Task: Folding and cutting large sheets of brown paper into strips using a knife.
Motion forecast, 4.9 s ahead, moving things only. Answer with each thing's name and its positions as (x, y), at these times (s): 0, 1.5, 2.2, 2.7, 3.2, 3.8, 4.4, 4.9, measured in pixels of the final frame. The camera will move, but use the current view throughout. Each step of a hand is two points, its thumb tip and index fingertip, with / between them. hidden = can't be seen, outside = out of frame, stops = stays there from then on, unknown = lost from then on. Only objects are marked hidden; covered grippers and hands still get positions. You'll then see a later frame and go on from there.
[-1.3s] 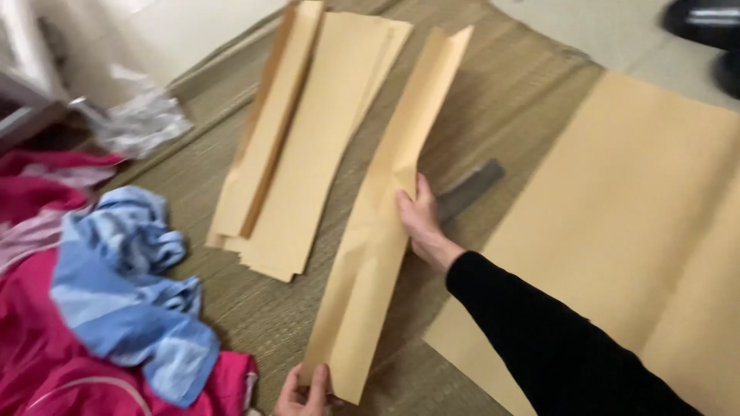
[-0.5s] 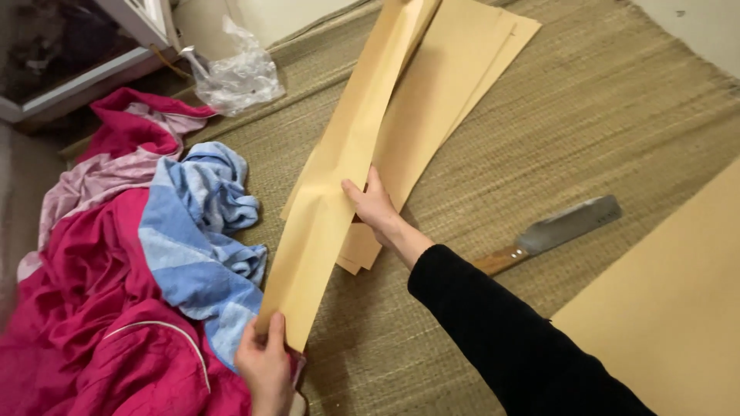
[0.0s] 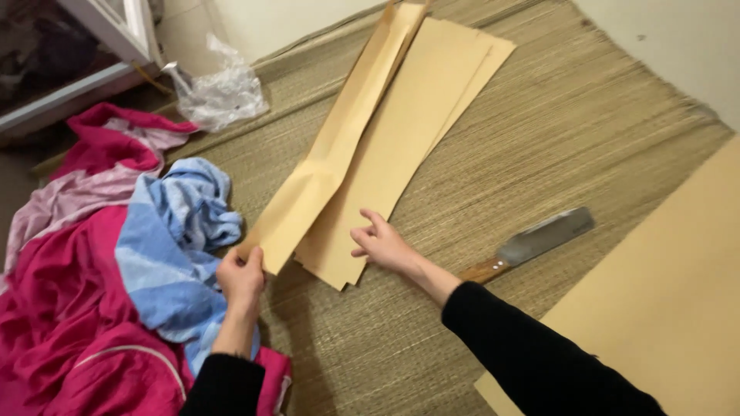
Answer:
creased brown paper strip: (328, 156) (379, 167) stops
large brown paper sheet: (659, 295) outside (736, 401) outside outside outside outside outside
left hand: (256, 250)/(254, 249) (537, 334)/(546, 302) (563, 375)/(576, 342) (553, 382)/(572, 353) (547, 394)/(571, 362) (535, 403)/(562, 372) stops
right hand: (354, 229)/(368, 209) (600, 383)/(626, 345) (580, 337)/(580, 347) (585, 354)/(589, 362) (584, 370)/(594, 381) (597, 380)/(607, 395) stops

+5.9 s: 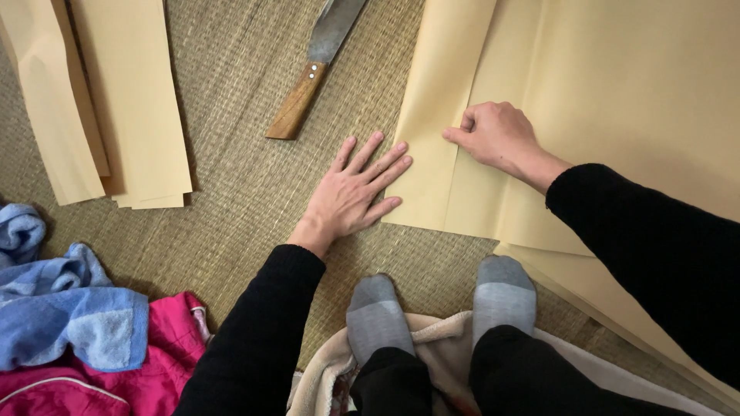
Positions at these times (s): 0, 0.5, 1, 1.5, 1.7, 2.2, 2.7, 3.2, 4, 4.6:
large brown paper sheet: (584, 116) (586, 116) (585, 102) (561, 89) (556, 85) (558, 86) (562, 89) (552, 93) (576, 61) (563, 31)
left hand: (399, 201)/(411, 157) (400, 202)/(411, 158) (394, 203)/(400, 160) (386, 207)/(391, 167) (385, 206)/(390, 167) (384, 208)/(390, 167) (382, 208)/(388, 167) (392, 212)/(396, 177) (396, 159)/(401, 118) (388, 152)/(395, 111)
right hand: (447, 138)/(468, 146) (448, 138)/(468, 145) (444, 135)/(467, 143) (392, 180)/(375, 151) (392, 181)/(374, 154) (386, 178)/(376, 148) (396, 131)/(383, 98) (397, 126)/(383, 98) (405, 122)/(385, 93) (408, 35)/(398, 6)

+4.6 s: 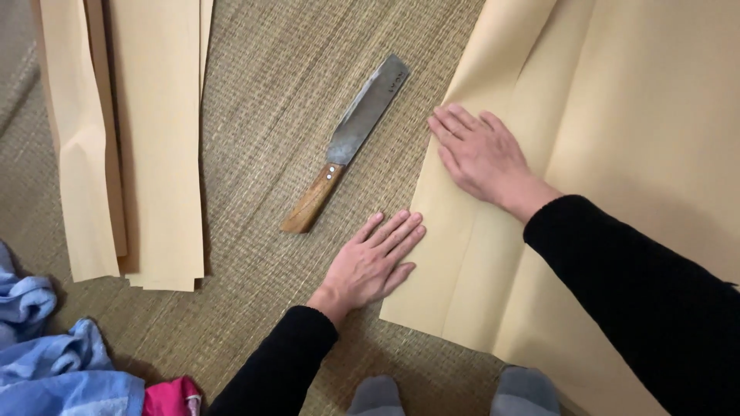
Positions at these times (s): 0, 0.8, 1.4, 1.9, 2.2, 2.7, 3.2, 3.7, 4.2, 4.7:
large brown paper sheet: (601, 173) (607, 150) (602, 135) (606, 124) (617, 117) (618, 97) (620, 68) (621, 59) (624, 49) (626, 40)
left hand: (414, 265)/(424, 226) (415, 261)/(423, 218) (413, 253)/(424, 213) (414, 255)/(422, 214) (432, 224)/(428, 203) (453, 141)/(463, 99) (450, 134)/(456, 94) stops
right hand: (440, 150)/(432, 121) (442, 128)/(438, 92) (428, 139)/(440, 99) (445, 74)/(452, 38) (446, 63)/(452, 26) (452, 48)/(458, 9) outside (434, 22)/outside outside outside

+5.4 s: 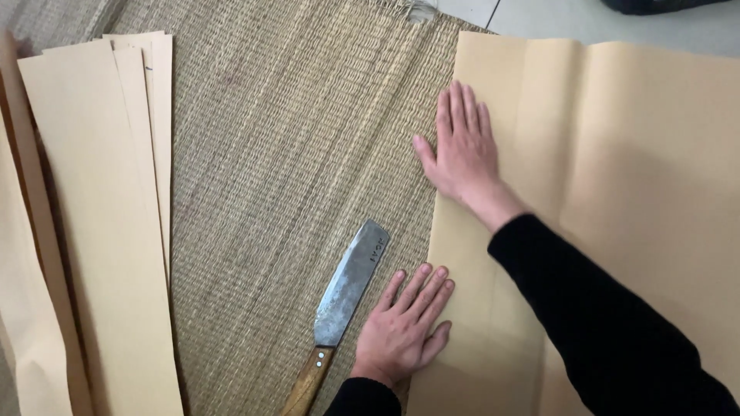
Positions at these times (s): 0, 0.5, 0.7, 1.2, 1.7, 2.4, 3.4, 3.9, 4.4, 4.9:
large brown paper sheet: (601, 243) (614, 238) (617, 252) (651, 323) (682, 370) (722, 395) (623, 359) (621, 378) (607, 381) (582, 374)
knife with wooden handle: (332, 324) (332, 324) (332, 324) (332, 324) (332, 324) (332, 324) (342, 356) outside outside outside
left hand: (450, 324)/(449, 277) (451, 325)/(449, 277) (455, 327)/(454, 279) (459, 339)/(459, 294) outside/(447, 410) outside (346, 404)/(308, 372) outside outside outside
right hand: (417, 133)/(444, 88) (417, 80)/(446, 39) (418, 119)/(445, 80) (464, 304)/(477, 264) (469, 367)/(484, 317) (451, 400)/(456, 348) (441, 388)/(445, 341) (441, 401)/(440, 346) (440, 400)/(435, 349) (436, 408)/(434, 352)

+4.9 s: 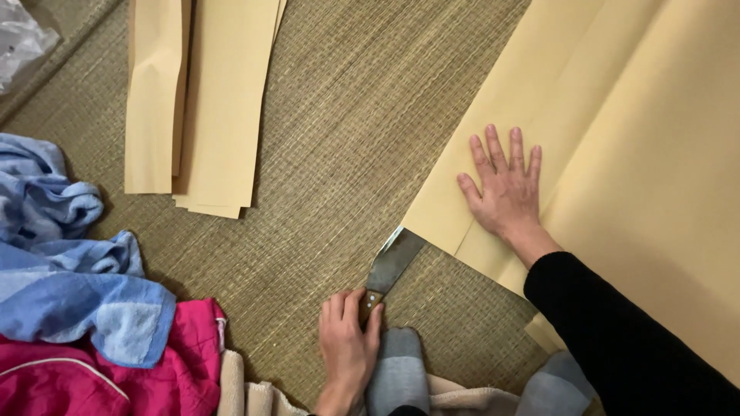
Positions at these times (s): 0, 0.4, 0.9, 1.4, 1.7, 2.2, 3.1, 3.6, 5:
large brown paper sheet: (619, 168) (606, 162) (604, 167) (604, 170) (601, 173) (605, 179) (610, 175) (609, 173) (620, 162)
knife with wooden handle: (384, 275) (382, 276) (380, 280) (382, 275) (364, 292) (368, 284) (383, 269) (386, 263) (396, 220)
left hand: (380, 308)/(363, 290) (379, 308)/(361, 289) (377, 309)/(360, 290) (379, 304)/(363, 286) (360, 324)/(342, 304) (364, 312)/(347, 294) (377, 297)/(361, 277) (381, 289)/(366, 270) (397, 253)/(389, 221)
right hand: (462, 177)/(477, 137) (460, 179)/(474, 139) (461, 182)/(475, 141) (462, 183)/(476, 143) (462, 185)/(477, 145) (464, 185)/(479, 144) (461, 193)/(476, 151) (462, 197)/(476, 155) (456, 195)/(475, 152)

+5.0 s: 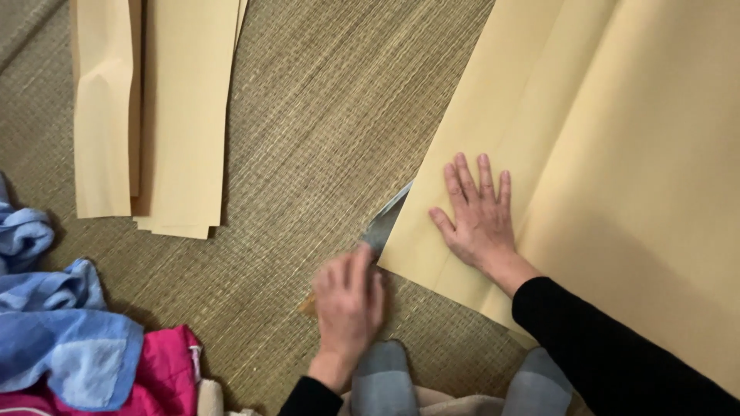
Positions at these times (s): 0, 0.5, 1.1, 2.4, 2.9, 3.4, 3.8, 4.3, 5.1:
large brown paper sheet: (595, 173) (607, 161) (591, 168) (596, 161) (600, 158) (604, 155) (607, 155) (631, 138) (607, 127)
knife with wooden handle: (375, 238) (373, 233) (373, 233) (385, 212) (391, 193) (402, 161) (408, 145) (415, 132) (413, 128)
left hand: (375, 276)/(364, 245) (426, 288)/(427, 252) (393, 273)/(393, 244) (371, 246)/(355, 225) (379, 226)/(361, 208) (388, 197)/(373, 180) (392, 180)/(376, 162) (464, 194)/(465, 166) (410, 157)/(394, 117)
right hand: (433, 210)/(451, 164) (438, 188)/(449, 159) (466, 106)/(479, 67) (469, 108)/(483, 70) (472, 105)/(488, 68) (469, 109)/(491, 68) (468, 109)/(496, 66) (473, 106)/(498, 66) (513, 34)/outside

